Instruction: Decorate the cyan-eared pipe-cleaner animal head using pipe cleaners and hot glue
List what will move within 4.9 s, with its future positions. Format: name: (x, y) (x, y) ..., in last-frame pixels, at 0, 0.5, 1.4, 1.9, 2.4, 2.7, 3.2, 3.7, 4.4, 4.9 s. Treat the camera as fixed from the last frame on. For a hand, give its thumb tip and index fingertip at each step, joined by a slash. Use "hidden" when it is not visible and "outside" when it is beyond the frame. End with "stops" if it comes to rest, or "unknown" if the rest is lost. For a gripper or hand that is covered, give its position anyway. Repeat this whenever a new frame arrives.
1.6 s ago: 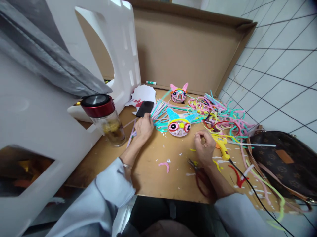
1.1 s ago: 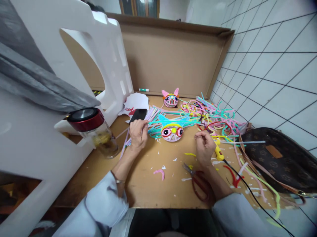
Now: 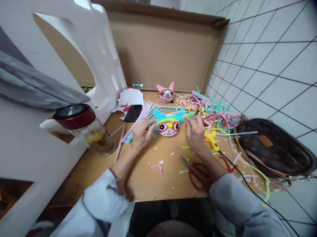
right hand: (186, 120)/(181, 120) (183, 122)/(178, 121) (182, 122)/(177, 122) (179, 123)/(177, 119) (179, 124)/(176, 120) (179, 125)/(176, 121) (179, 124)/(175, 122) (180, 125)/(176, 122) (180, 125)/(175, 123) (181, 123)/(176, 121)

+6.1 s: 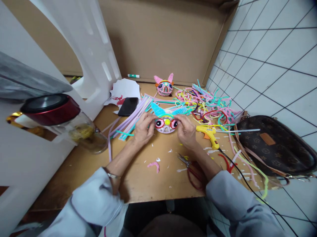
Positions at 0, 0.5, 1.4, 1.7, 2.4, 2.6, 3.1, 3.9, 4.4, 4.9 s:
long teal pipe cleaner: (166, 116) (166, 116) (166, 117) (166, 117) (167, 117) (167, 117) (167, 117) (153, 124) (172, 130) (177, 136)
red-handled scissors: (192, 169) (192, 169) (192, 169) (192, 169) (192, 169) (192, 169) (192, 169) (190, 164) (183, 162) (176, 154)
left hand: (153, 120)/(158, 119) (155, 121)/(159, 118) (153, 121)/(160, 121) (155, 122)/(160, 121) (158, 121)/(159, 123) (158, 121)/(159, 123) (158, 121)/(158, 124) (153, 121)/(151, 122) (170, 134)/(166, 136) (173, 139)/(168, 142)
right hand: (180, 123)/(172, 119) (180, 124)/(171, 119) (182, 123)/(173, 119) (181, 124)/(172, 120) (181, 124)/(172, 118) (181, 124)/(172, 119) (181, 125)/(171, 119) (198, 172)/(191, 168) (178, 162)/(177, 150) (172, 151)/(171, 141)

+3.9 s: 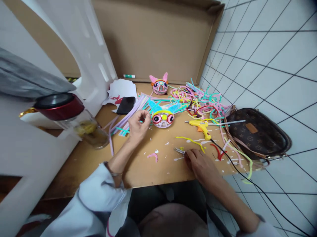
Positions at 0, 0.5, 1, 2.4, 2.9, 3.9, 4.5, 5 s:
long teal pipe cleaner: (150, 118) (168, 121) (173, 125) (165, 131) (155, 141) stops
short teal pipe cleaner piece: hidden hidden hidden hidden (150, 118) (159, 124) (169, 128) (166, 124)
red-handled scissors: (185, 154) (178, 150) (173, 143) (165, 151) (164, 150) (155, 148) (156, 146) (156, 146)
yellow hot glue gun: (201, 126) (201, 126) (201, 126) (201, 126) (201, 126) (201, 126) (200, 125) (201, 110)
left hand: (150, 116)/(148, 118) (166, 125)/(162, 129) (168, 130)/(165, 134) (166, 133)/(163, 139) (157, 118)/(156, 124) (163, 123)/(159, 125) (173, 131)/(169, 129) (169, 127)/(166, 125)
right hand: (192, 161)/(187, 158) (174, 150)/(173, 141) (168, 142)/(167, 133) (163, 149)/(160, 148) (165, 152)/(162, 147) (158, 150)/(152, 146) (197, 127)/(205, 130) (194, 115)/(202, 115)

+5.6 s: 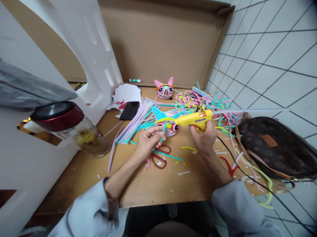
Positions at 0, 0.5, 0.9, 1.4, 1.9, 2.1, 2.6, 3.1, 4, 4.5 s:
short teal pipe cleaner piece: (163, 131) (163, 132) (164, 132) (163, 132) (163, 132) (163, 132) (164, 131) (164, 132) (155, 127) (156, 127)
yellow hot glue gun: (196, 119) (193, 120) (192, 120) (193, 120) (194, 121) (193, 121) (194, 120) (194, 120) (192, 125) (187, 126)
left hand: (167, 132)/(164, 129) (167, 133)/(166, 129) (167, 133)/(166, 130) (167, 133)/(165, 130) (166, 133)/(165, 130) (167, 133)/(165, 130) (166, 133)/(165, 131) (166, 133)/(165, 131) (159, 127)/(155, 129) (158, 126)/(155, 129)
right hand: (193, 124)/(198, 122) (192, 125)/(197, 122) (192, 125)/(196, 122) (193, 125)/(197, 122) (193, 125)/(198, 122) (193, 126)/(197, 122) (194, 125)/(197, 123) (193, 125)/(197, 124) (190, 128)/(194, 127) (187, 130)/(191, 129)

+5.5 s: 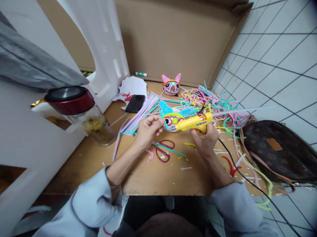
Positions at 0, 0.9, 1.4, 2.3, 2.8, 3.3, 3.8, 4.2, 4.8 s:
short teal pipe cleaner piece: (164, 122) (165, 122) (165, 122) (166, 123) (167, 123) (166, 124) (162, 120) (178, 112) (178, 115)
yellow hot glue gun: (196, 122) (196, 122) (195, 122) (195, 124) (197, 123) (204, 135) (207, 143) (218, 146) (218, 146)
left hand: (167, 121)/(163, 125) (169, 121)/(164, 126) (169, 122)/(164, 126) (170, 123)/(165, 126) (171, 123)/(166, 127) (169, 122)/(164, 126) (166, 121)/(166, 123) (172, 112)/(169, 117) (172, 114)/(170, 116)
right hand: (195, 128)/(198, 128) (196, 129)/(200, 130) (194, 129)/(198, 130) (194, 130)/(199, 131) (196, 130)/(200, 130) (202, 140)/(208, 142) (211, 139)/(208, 139) (192, 109)/(187, 114) (192, 114)/(190, 116)

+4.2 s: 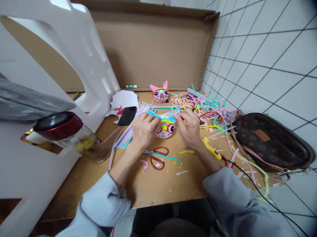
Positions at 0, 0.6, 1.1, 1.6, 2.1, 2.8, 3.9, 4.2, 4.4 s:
short teal pipe cleaner piece: (167, 118) (168, 121) (167, 122) (167, 122) (166, 121) (167, 121) (166, 122) (161, 122) (161, 122)
left hand: (159, 120)/(158, 125) (159, 121)/(159, 123) (163, 122)/(159, 126) (165, 120)/(161, 125) (164, 121)/(160, 125) (165, 120)/(160, 126) (164, 122)/(160, 127) (155, 123)/(153, 120) (144, 121)/(144, 123)
right hand: (176, 115)/(173, 119) (180, 118)/(178, 120) (175, 123)/(178, 124) (173, 122)/(178, 120) (173, 119)/(178, 114) (170, 118)/(174, 115) unknown

